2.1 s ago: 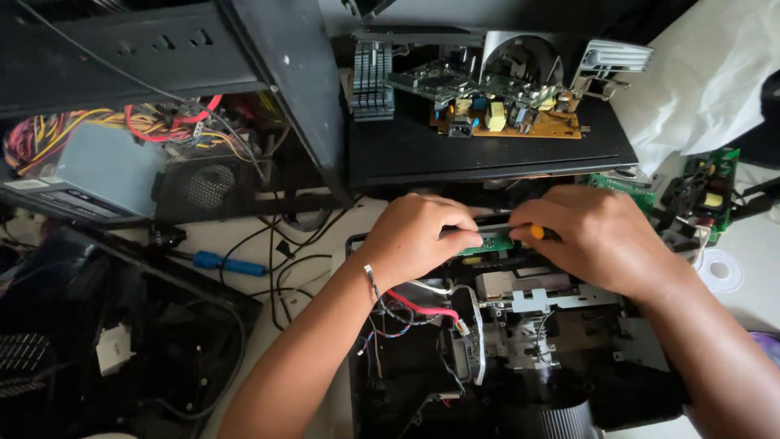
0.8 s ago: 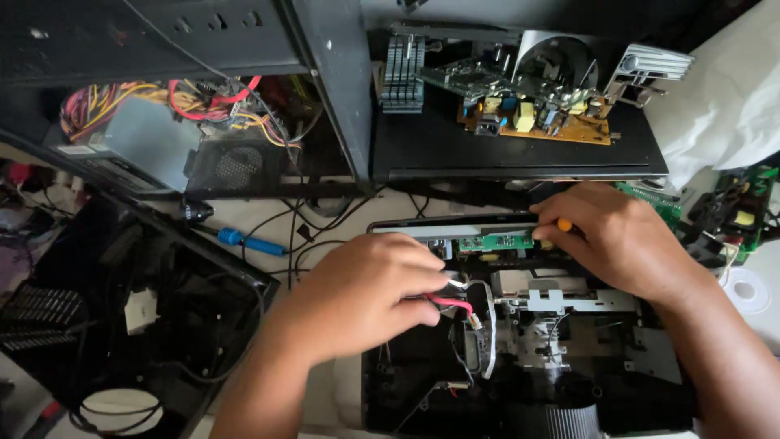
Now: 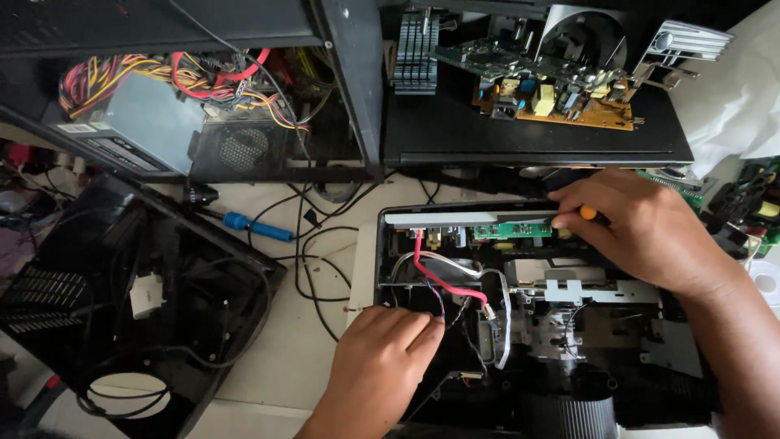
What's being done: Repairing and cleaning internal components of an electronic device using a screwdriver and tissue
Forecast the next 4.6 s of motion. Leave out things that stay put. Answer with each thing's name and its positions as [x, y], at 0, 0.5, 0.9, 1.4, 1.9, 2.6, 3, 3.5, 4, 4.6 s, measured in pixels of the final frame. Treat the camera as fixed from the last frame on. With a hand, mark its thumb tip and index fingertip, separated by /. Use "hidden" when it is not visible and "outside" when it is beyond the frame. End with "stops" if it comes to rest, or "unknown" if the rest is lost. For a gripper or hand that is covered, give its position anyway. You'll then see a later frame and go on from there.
orange and black screwdriver: [587, 212] [587, 213] [588, 213] [587, 213] [584, 211] [580, 220] [660, 288] [540, 274] [564, 238] [571, 269]
left hand: [425, 331]/[439, 325] [408, 313]/[421, 337] [436, 318]/[440, 336] [453, 366]/[455, 316] [488, 234]/[503, 208] [489, 221]/[495, 216] [486, 224]/[499, 220] [475, 229]/[507, 215] stops
right hand: [559, 224]/[562, 206] [558, 224]/[561, 205] [558, 224]/[563, 213] [557, 227]/[563, 214] [556, 222]/[558, 206] [547, 232]/[558, 210] [604, 253]/[604, 233] [548, 311]/[540, 300] [568, 262]/[575, 235] [598, 295]/[585, 276]

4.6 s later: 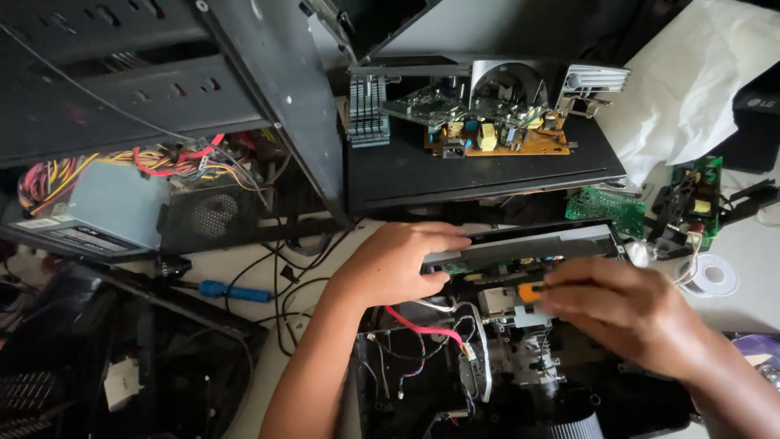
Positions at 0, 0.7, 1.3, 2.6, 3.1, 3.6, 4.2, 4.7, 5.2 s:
orange and black screwdriver: [531, 293] [517, 351] [524, 350] [571, 275] [570, 268] stops
right hand: [560, 314]/[544, 298] [545, 391]/[529, 362] [550, 390]/[538, 373] [595, 294]/[591, 266] [598, 286]/[594, 255] [599, 288]/[596, 256] [594, 296]/[599, 262] stops

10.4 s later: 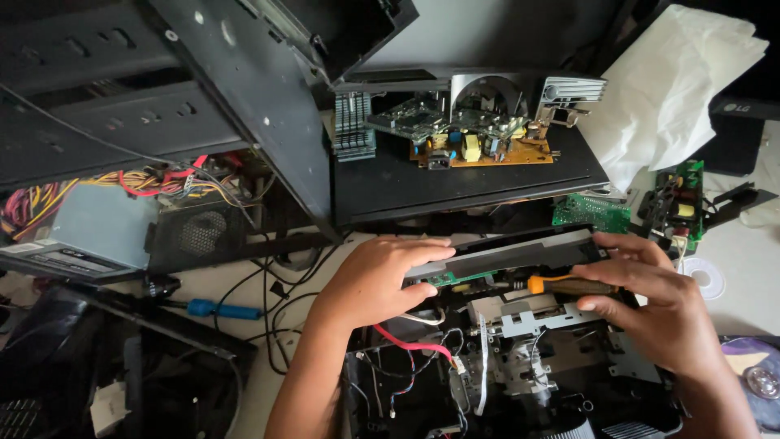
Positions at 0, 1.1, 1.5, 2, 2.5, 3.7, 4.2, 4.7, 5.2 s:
orange and black screwdriver: [556, 285] [550, 310] [569, 285] [561, 275] [560, 274] [553, 274] [553, 274] [552, 283] [552, 282]
right hand: [583, 310]/[579, 271] [576, 328]/[562, 302] [607, 287]/[598, 260] [596, 279]/[591, 259] [596, 287]/[591, 258] [588, 291]/[592, 263] [587, 288]/[592, 264] [586, 300]/[590, 270] [584, 304]/[591, 281]

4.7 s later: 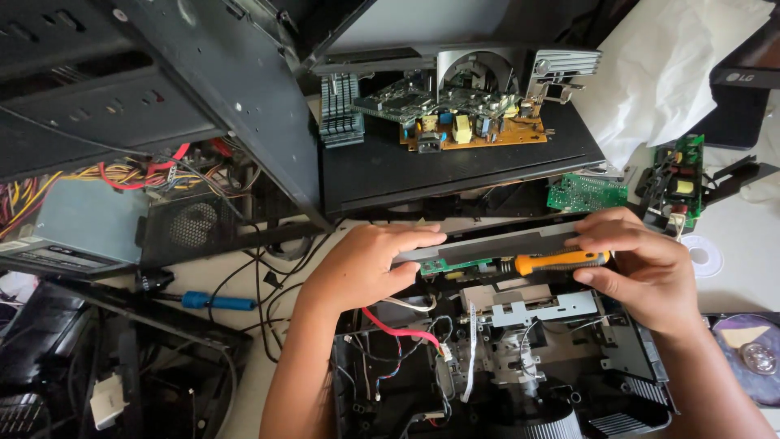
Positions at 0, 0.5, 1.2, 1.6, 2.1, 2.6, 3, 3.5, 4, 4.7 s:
orange and black screwdriver: [544, 262] [543, 261] [543, 259] [543, 260] [552, 260] [584, 263] [575, 262] [575, 284] [609, 268] [595, 269]
right hand: [579, 279]/[582, 248] [576, 283]/[583, 259] [579, 276]/[585, 243] [579, 279]/[584, 244] [584, 277]/[593, 242] [614, 285]/[636, 256] [602, 289]/[620, 264] [608, 310]/[632, 285] [642, 276]/[656, 266] [608, 292]/[624, 281]

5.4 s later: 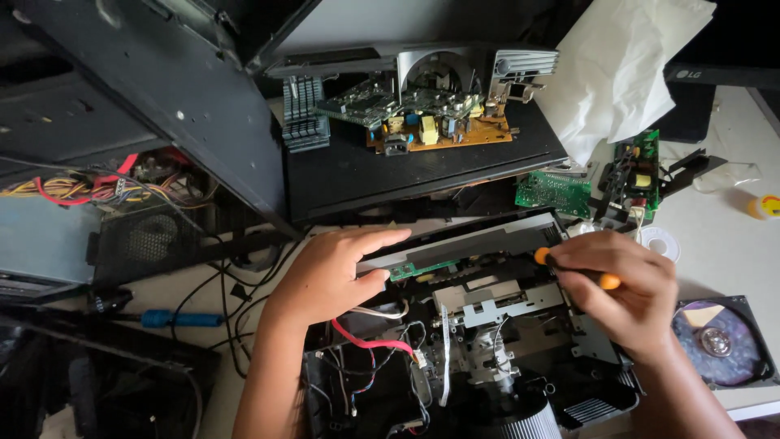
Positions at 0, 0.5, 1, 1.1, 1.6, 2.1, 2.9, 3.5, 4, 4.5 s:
orange and black screwdriver: [558, 262] [556, 264] [560, 265] [561, 267] [607, 248] [598, 242] [657, 422] [551, 379] [537, 234] [511, 248]
open black projector chassis: [469, 338] [467, 339] [468, 341] [467, 340] [464, 346] [463, 347] [450, 367] [422, 395] [424, 383] [424, 384]
left hand: [377, 268]/[407, 231] [378, 270]/[406, 232] [376, 272]/[408, 235] [373, 273]/[409, 236] [446, 261]/[444, 245] [489, 246]/[482, 242] [493, 285]/[481, 276] [490, 303]/[490, 246] [495, 307]/[476, 282] [498, 307]/[474, 283]
right hand: [565, 275]/[562, 266] [558, 272]/[558, 263] [560, 266]/[559, 263] [557, 263]/[557, 263] [654, 219]/[628, 219] [644, 219]/[616, 212] outside [581, 373]/[524, 347] [539, 248]/[518, 210] [639, 75]/[684, 26]

